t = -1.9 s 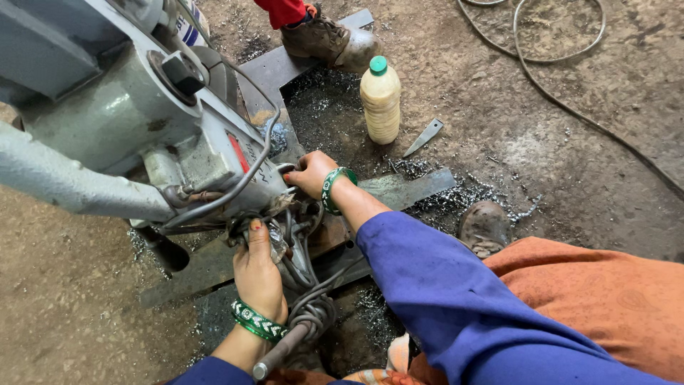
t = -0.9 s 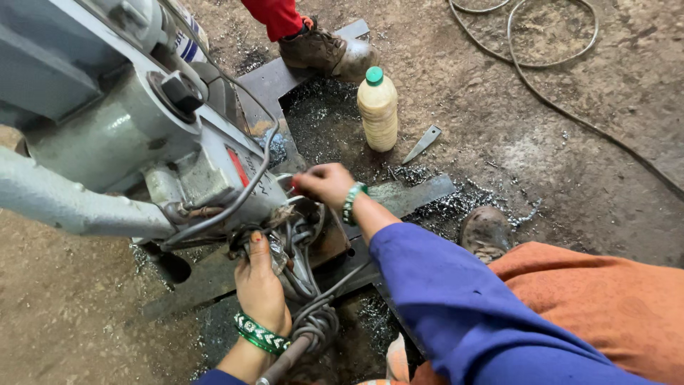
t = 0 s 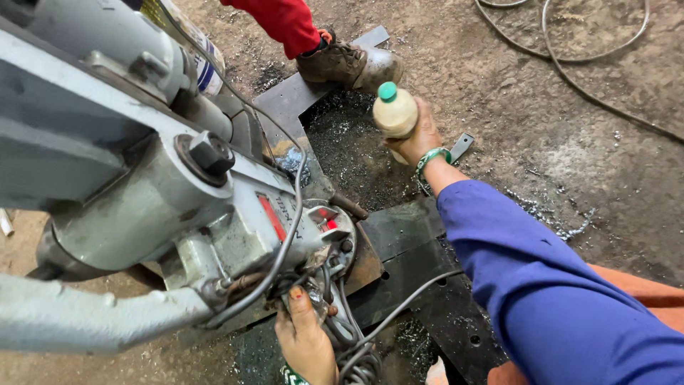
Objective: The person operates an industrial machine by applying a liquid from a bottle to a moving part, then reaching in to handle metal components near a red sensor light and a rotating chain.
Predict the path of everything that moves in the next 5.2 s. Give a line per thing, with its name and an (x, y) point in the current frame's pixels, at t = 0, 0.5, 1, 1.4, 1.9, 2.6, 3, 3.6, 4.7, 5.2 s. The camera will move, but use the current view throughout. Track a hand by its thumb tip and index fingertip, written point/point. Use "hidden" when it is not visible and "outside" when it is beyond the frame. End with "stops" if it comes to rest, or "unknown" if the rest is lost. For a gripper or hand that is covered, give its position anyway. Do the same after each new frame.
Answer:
plastic bottle of milky liquid with green cap: (398, 120) (376, 154) (371, 157) (373, 159) (376, 164) (376, 164) (373, 150) (377, 137) stops
left hand: (295, 291)/(311, 287) (294, 294)/(304, 288) (299, 303)/(304, 290) (302, 306)/(297, 299) (297, 306)/(300, 298) (294, 307)/(299, 298) (293, 303)/(299, 294) (285, 295)/(301, 291) (285, 291)/(300, 286) (288, 285)/(296, 285)
right hand: (382, 142)/(411, 94) (368, 163)/(360, 140) (355, 156)/(350, 146) (365, 157)/(350, 146) (367, 162)/(354, 152) (367, 162)/(356, 152) (375, 164)/(367, 135) (376, 157)/(390, 120) (392, 170)/(408, 130) (307, 204)/(316, 206)

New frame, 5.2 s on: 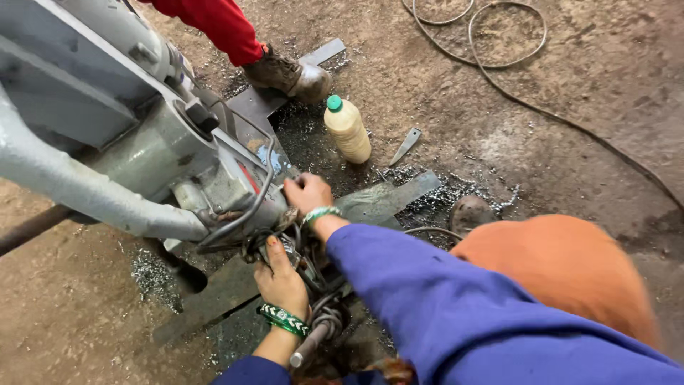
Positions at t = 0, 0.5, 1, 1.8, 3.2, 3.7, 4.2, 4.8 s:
left hand: (271, 239)/(279, 246) (273, 233)/(274, 235) (270, 232)/(286, 232) (267, 235)/(278, 231) (268, 238)/(276, 242) (264, 236)/(274, 234) (267, 236)/(269, 240) (269, 237)/(275, 232)
right hand: (288, 180)/(296, 184) (293, 183)/(298, 187) (295, 180)/(294, 187) (294, 182)/(292, 188) (293, 184)/(292, 188) (290, 188)/(288, 195) (290, 190)/(292, 193) (286, 197)/(296, 193)

